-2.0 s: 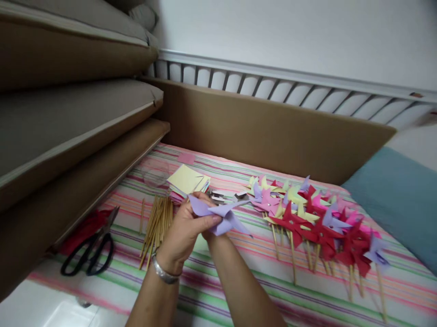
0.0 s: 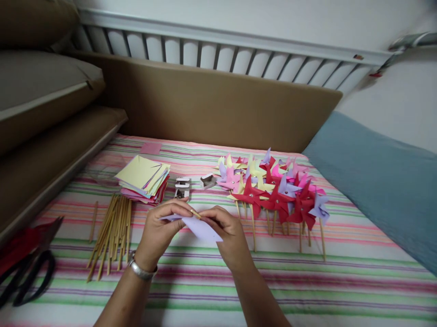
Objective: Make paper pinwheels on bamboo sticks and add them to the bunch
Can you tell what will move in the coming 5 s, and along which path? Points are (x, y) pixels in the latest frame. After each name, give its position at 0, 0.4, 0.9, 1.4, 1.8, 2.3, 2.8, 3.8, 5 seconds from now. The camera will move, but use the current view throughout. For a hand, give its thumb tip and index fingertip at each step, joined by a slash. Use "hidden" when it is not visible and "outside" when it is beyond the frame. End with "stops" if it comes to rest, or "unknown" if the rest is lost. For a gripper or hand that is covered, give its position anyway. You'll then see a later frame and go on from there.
purple paper pinwheel: (198, 227) (197, 227) (197, 224) (185, 208) (231, 232) (286, 209) stops
bamboo stick: (198, 216) (198, 217) (202, 220) (205, 223) (245, 258) (286, 239) stops
left hand: (192, 219)/(192, 218) (192, 219)/(189, 219) (190, 217)/(188, 218) (182, 206)/(174, 198) (211, 245)/(198, 212) unknown
right hand: (201, 216)/(196, 217) (201, 218)/(194, 216) (202, 219)/(194, 216) (207, 227)/(202, 223) (247, 263)/(243, 268) (283, 242)/(282, 236) (289, 245)/(286, 239) (167, 242)/(159, 234) outside

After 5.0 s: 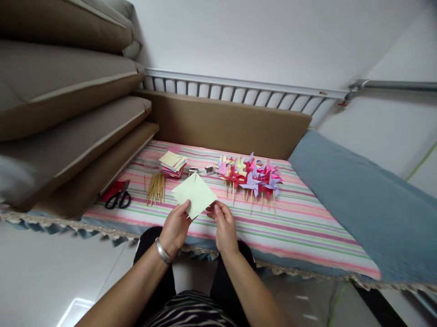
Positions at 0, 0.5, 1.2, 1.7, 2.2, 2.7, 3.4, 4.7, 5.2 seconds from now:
light green pinwheel paper: (195, 195) (193, 202) (194, 210) (195, 210) (199, 214) (200, 215) (202, 223) (195, 219) (201, 222)
left hand: (190, 200)/(193, 197) (194, 204)/(196, 197) (197, 209)/(194, 203) (197, 210)/(196, 205) (200, 214)/(198, 211) (202, 215)/(201, 213) (203, 221)/(202, 213) (197, 216)/(195, 215) (203, 224)/(202, 221)
right hand: (217, 206)/(213, 202) (202, 212)/(205, 201) (202, 232)/(193, 226) (202, 234)/(194, 228) (202, 225)/(200, 227) (205, 216)/(204, 218) (207, 219)/(208, 201) (210, 231)/(201, 226) (205, 226)/(203, 228)

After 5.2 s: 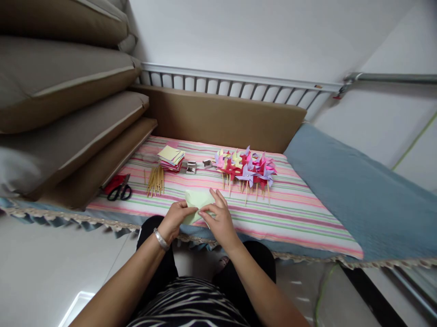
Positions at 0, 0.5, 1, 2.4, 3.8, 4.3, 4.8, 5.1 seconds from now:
light green pinwheel paper: (197, 205) (199, 208) (201, 213) (205, 170) (189, 167) (196, 169) stops
left hand: (199, 209)/(199, 207) (202, 211)/(201, 210) (199, 217)/(199, 217) (203, 168)/(205, 169) (189, 164)/(189, 165) (198, 168)/(198, 170) (198, 169)/(199, 170) (198, 171)/(197, 173)
right hand: (201, 212)/(200, 213) (203, 213)/(202, 213) (206, 209)/(209, 187) (207, 167)/(212, 163) (195, 173)/(192, 173) (198, 171)/(198, 172) (199, 172)/(198, 173) (200, 172)/(200, 168)

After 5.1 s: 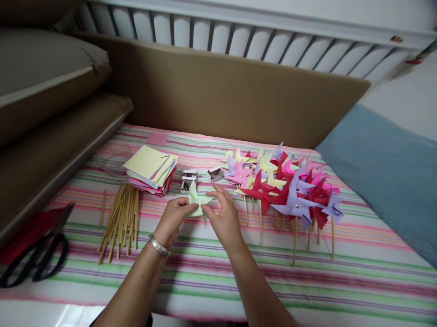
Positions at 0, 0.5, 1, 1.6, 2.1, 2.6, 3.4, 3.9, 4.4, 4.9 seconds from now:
light green pinwheel paper: (199, 203) (208, 217) (205, 205) (182, 196) (184, 196) (184, 197) (196, 204) (198, 204) (186, 194) (112, 174)
left hand: (201, 204)/(200, 205) (209, 218)/(206, 218) (208, 205)/(209, 202) (186, 194)/(185, 191) (187, 194)/(185, 191) (187, 195)/(186, 192) (201, 203)/(202, 200) (203, 204)/(204, 200) (188, 194)/(186, 191) (120, 175)/(115, 189)
right hand: (205, 204)/(206, 194) (209, 217)/(203, 195) (207, 203)/(213, 185) (205, 207)/(202, 202) (204, 208)/(196, 203) (203, 209)/(196, 208) (204, 205)/(202, 205) (206, 204)/(204, 205) (211, 200)/(207, 199) (190, 204)/(186, 204)

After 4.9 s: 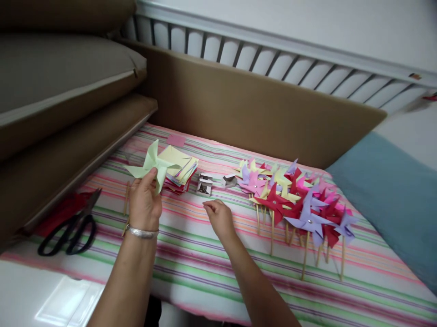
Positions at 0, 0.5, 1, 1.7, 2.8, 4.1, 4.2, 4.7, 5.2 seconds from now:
light green pinwheel paper: (153, 166) (178, 175) (180, 176) (198, 184) (205, 190) (229, 204) stops
left hand: (160, 168)/(153, 180) (182, 176)/(175, 179) (182, 176)/(179, 175) (202, 185)/(197, 182) (209, 190)/(204, 187) (234, 205)/(232, 200) (234, 205)/(232, 200) (235, 206)/(234, 202) (237, 208)/(235, 204)
right hand: (207, 205)/(202, 204) (201, 189)/(201, 188) (215, 192)/(213, 196) (238, 229)/(233, 228) (238, 232)/(232, 228) (235, 209)/(232, 208) (235, 208)/(232, 208) (235, 209)/(231, 209) (235, 209)/(235, 208)

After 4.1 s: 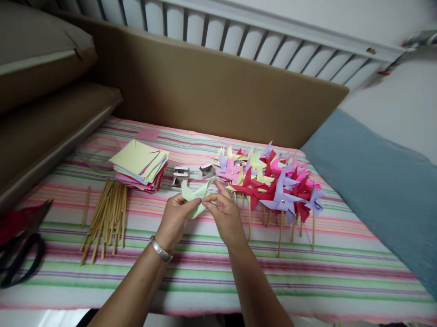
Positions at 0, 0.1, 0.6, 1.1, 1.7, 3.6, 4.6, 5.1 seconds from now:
light green pinwheel paper: (199, 197) (199, 197) (199, 198) (200, 199) (199, 203) (159, 190) (149, 181) (175, 198)
bamboo stick: hidden hidden hidden hidden hidden hidden (200, 253) (205, 197)
left hand: (203, 198)/(202, 192) (202, 198)/(202, 193) (203, 199)/(203, 195) (205, 201)/(205, 196) (204, 203)/(205, 198) (160, 192)/(158, 190) (152, 183)/(151, 171) (175, 197)/(171, 193)

